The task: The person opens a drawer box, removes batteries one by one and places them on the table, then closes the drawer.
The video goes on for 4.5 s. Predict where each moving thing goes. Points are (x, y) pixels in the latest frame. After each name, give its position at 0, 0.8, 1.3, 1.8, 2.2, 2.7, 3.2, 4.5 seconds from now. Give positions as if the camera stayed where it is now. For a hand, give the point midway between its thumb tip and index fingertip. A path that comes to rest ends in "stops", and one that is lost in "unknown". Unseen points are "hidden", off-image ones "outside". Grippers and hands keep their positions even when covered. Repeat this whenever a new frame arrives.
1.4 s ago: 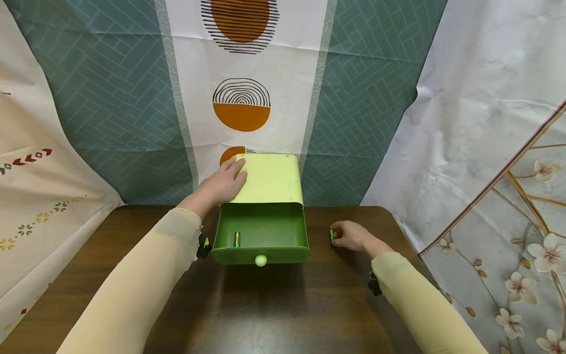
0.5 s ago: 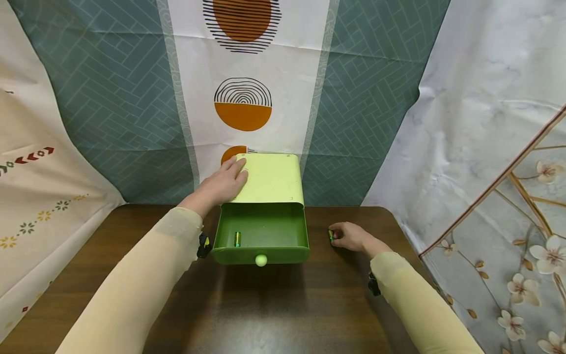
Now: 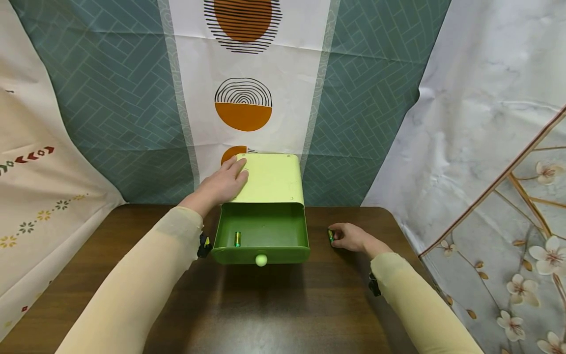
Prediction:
right hand: (329, 237) (329, 237) (334, 237) (337, 232) (335, 229) (331, 227) (322, 223) (284, 224)

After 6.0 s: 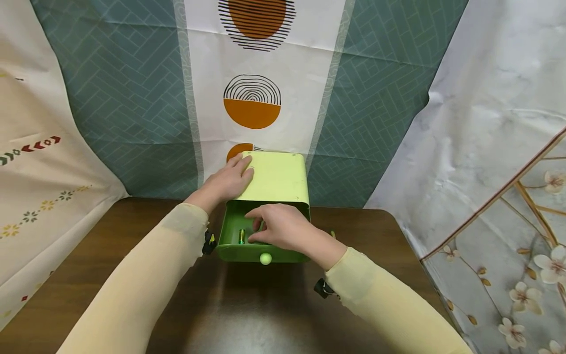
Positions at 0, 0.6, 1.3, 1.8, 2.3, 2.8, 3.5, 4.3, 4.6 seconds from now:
green battery: (241, 236) (241, 236) (240, 235) (240, 234) (240, 234) (240, 235) (243, 230) (262, 224) (271, 222)
right hand: (243, 230) (240, 235) (236, 237) (237, 237) (240, 239) (240, 238) (243, 238) (259, 232) (268, 228)

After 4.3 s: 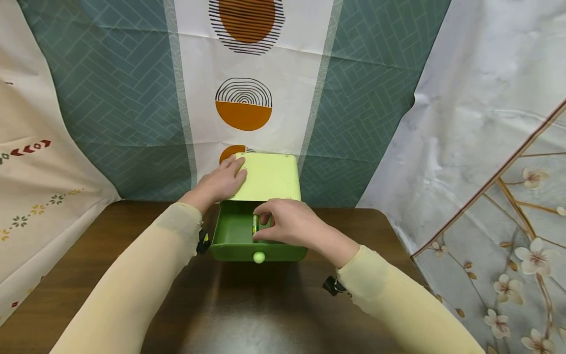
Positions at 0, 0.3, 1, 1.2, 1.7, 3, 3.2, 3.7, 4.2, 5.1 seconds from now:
green battery: (255, 224) (264, 222) (281, 219) (286, 219) (301, 219) (339, 222) (342, 223) (347, 226) (346, 230) (342, 233)
right hand: (252, 232) (261, 227) (278, 225) (282, 225) (298, 223) (336, 224) (339, 225) (345, 229) (343, 232) (340, 235)

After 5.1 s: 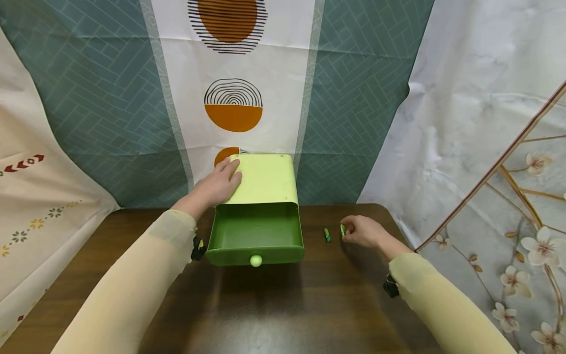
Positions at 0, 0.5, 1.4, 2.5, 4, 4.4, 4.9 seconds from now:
right hand: (340, 232) (335, 235) (331, 235) (329, 235) (336, 233) (335, 231) (322, 236)

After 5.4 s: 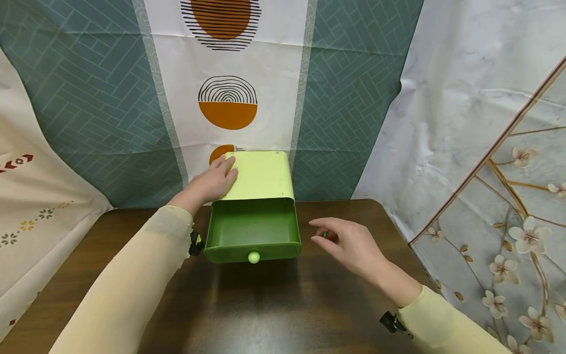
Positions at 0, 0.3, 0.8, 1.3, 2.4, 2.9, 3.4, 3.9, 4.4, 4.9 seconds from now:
green drawer with round knob: (254, 234) (254, 234) (254, 234) (254, 234) (254, 234) (254, 234) (254, 232) (254, 221) (255, 210) (255, 205)
right hand: (309, 234) (305, 238) (293, 248) (273, 258) (251, 262) (253, 258) (253, 254) (253, 240) (252, 224) (252, 214)

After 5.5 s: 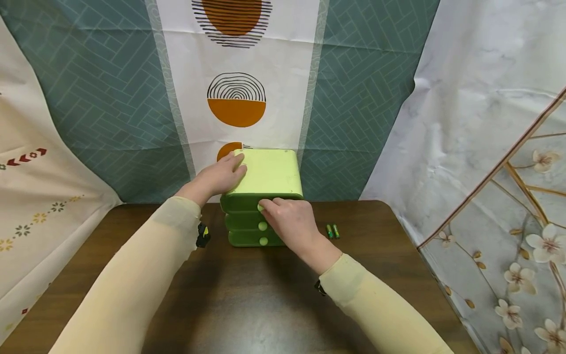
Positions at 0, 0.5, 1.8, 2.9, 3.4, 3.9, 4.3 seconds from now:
right hand: (257, 209) (257, 209) (264, 214) (262, 231) stops

